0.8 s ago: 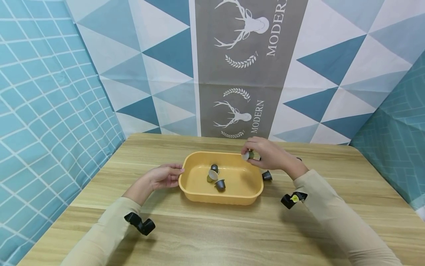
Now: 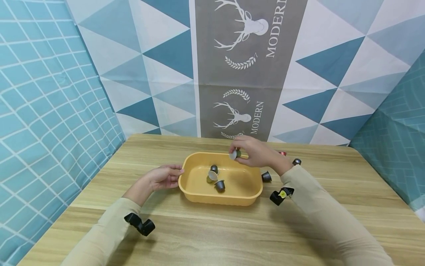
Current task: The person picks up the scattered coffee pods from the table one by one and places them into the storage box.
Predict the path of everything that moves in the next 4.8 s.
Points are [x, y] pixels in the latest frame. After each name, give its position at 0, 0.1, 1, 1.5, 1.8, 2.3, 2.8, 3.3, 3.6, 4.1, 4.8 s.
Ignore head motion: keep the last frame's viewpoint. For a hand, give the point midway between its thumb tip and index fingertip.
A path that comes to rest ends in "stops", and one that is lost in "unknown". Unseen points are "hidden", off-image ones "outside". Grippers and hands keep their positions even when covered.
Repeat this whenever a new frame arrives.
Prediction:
olive green coffee pod: [235, 154] [233, 154] [225, 158] [222, 159] [222, 163] [222, 166] [223, 169] [222, 172] [222, 174] stops
right hand: [229, 157] [227, 157] [218, 162] [215, 163] [217, 167] [218, 168] [220, 170] [219, 174] [219, 175] [219, 172] [222, 168]

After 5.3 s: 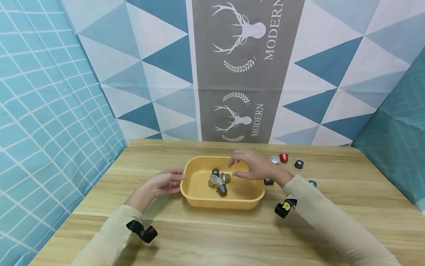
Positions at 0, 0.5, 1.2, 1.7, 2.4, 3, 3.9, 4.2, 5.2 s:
dark gray coffee pod: [268, 181] [268, 181] [268, 181] [268, 181] [268, 181] [267, 178] [269, 178] [271, 178] [271, 172]
right hand: [227, 172] [237, 171] [252, 171] [259, 173] [264, 175] [263, 178] [264, 181] [266, 181] [265, 175]

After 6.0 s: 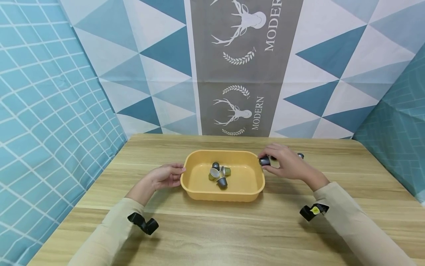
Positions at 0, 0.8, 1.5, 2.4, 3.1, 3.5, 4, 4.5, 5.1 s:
dark gray coffee pod: [264, 161] [254, 156] [247, 154] [234, 149] [221, 148] [214, 151] [212, 158] [217, 175] [217, 175]
right hand: [257, 164] [247, 159] [240, 157] [226, 152] [213, 151] [208, 155] [206, 162] [209, 170] [210, 164]

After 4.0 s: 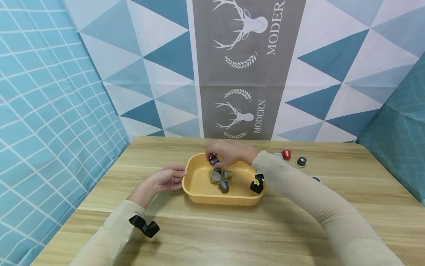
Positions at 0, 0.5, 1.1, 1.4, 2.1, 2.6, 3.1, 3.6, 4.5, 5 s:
dark gray coffee pod: [214, 160] [219, 178] stops
right hand: [208, 165] [211, 173] [212, 167] [216, 165] [233, 166] [253, 167] [272, 171] [290, 174] [306, 181] [307, 183]

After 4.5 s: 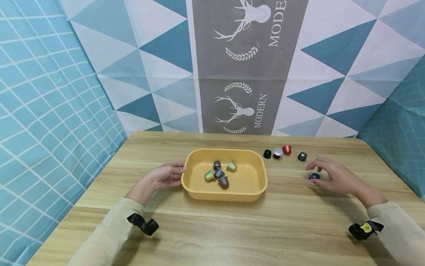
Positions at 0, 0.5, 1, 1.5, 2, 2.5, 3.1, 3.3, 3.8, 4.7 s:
blue coffee pod: [314, 177] [315, 178] [315, 178] [315, 177] [308, 173] [304, 172] [298, 170] [296, 169] [291, 166] [272, 156]
right hand: [307, 178] [309, 179] [310, 181] [309, 180] [302, 175] [299, 174] [292, 172] [290, 171] [285, 168] [264, 158]

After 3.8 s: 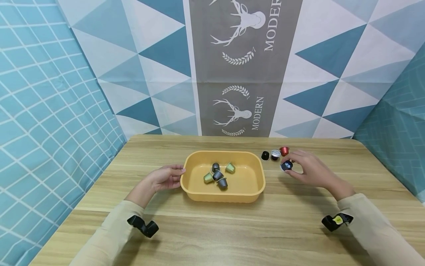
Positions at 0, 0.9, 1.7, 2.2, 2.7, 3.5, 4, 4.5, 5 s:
blue coffee pod: [287, 166] [267, 156] [258, 154] [251, 155] [243, 156] [235, 161] [233, 167] [233, 178] [233, 179]
right hand: [282, 168] [261, 158] [252, 157] [245, 157] [237, 159] [228, 165] [227, 170] [228, 181] [228, 183]

